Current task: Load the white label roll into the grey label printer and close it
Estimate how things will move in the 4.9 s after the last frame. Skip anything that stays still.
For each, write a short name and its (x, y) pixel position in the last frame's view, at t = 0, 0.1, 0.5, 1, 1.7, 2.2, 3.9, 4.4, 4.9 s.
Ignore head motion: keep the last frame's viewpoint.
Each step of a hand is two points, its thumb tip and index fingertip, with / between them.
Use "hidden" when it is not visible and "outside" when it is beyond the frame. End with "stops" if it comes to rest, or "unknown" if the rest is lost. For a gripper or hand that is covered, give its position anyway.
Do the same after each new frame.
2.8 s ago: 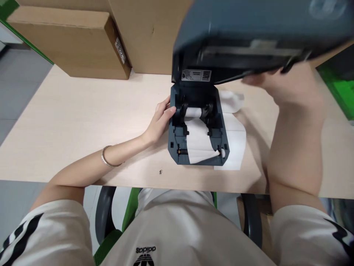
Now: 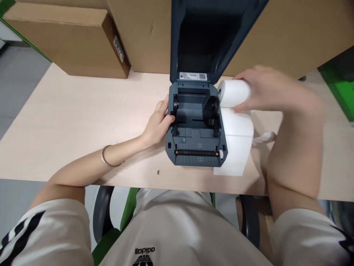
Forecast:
grey label printer's hinged lid: (207, 35) (207, 35) (207, 35) (207, 35) (207, 35) (207, 35) (203, 117) (202, 117) (236, 42)
large white label roll: (235, 93) (227, 96) (201, 105) (194, 110) stops
left hand: (173, 118)/(175, 98) (173, 117)/(176, 98) (172, 117)/(175, 98) (173, 118)/(176, 99) (175, 117)/(175, 95) (172, 106)/(179, 94) unknown

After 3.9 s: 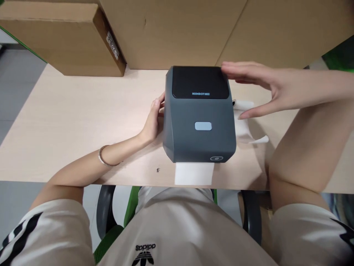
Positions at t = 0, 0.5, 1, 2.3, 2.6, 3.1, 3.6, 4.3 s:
grey label printer's hinged lid: (201, 113) (200, 114) (233, 33) (202, 34) stops
large white label roll: (193, 106) (193, 106) (193, 106) (262, 58) (226, 93) stops
small white paper roll: (243, 105) (243, 105) (243, 105) (243, 105) (243, 105) (239, 104) hidden (184, 110)
right hand: (234, 121)/(213, 71) (222, 128)/(210, 61) (234, 62)/(227, 66) (241, 87)/(252, 47) (221, 106)/(221, 86) (237, 107)/(242, 101) (233, 114)/(217, 104) (198, 114)/(186, 120)

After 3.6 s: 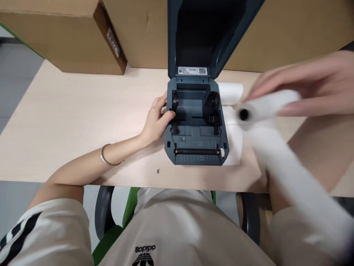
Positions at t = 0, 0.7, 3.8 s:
grey label printer's hinged lid: (206, 33) (206, 33) (252, 40)
left hand: (171, 113)/(174, 94) (171, 113)/(175, 96) (179, 104)/(179, 95)
right hand: (237, 116)/(219, 105) (200, 115)/(187, 120) (227, 78)/(222, 62)

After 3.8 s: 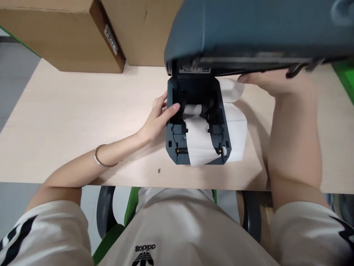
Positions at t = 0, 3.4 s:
grey label printer's hinged lid: (254, 35) (206, 31)
large white label roll: (231, 90) (202, 100)
left hand: (180, 103)/(179, 94) (172, 115)/(176, 90)
right hand: (228, 75)/(223, 59) (201, 116)/(185, 90)

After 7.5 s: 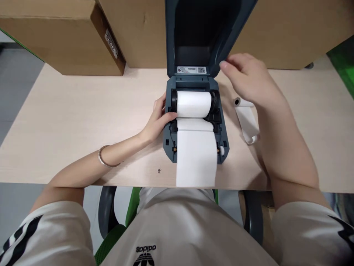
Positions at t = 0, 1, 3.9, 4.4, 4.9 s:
grey label printer's hinged lid: (203, 90) (203, 36) stops
large white label roll: (194, 104) (203, 96) (229, 96) (229, 96) (230, 93)
left hand: (174, 115)/(172, 92) (173, 115)/(176, 92) (176, 117)/(177, 96) (181, 111)/(181, 92) (181, 111)/(179, 92)

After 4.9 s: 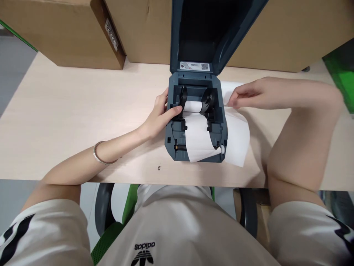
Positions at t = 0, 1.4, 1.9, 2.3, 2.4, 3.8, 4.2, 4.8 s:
grey label printer's hinged lid: (209, 32) hidden (204, 111) (262, 34) (242, 28) (208, 32) stops
small white paper roll: (192, 106) (192, 106) (192, 106) (192, 106) (192, 106) (246, 94) (244, 101) hidden
left hand: (183, 108)/(181, 90) (158, 82)/(184, 95) (166, 89)/(185, 92) unknown

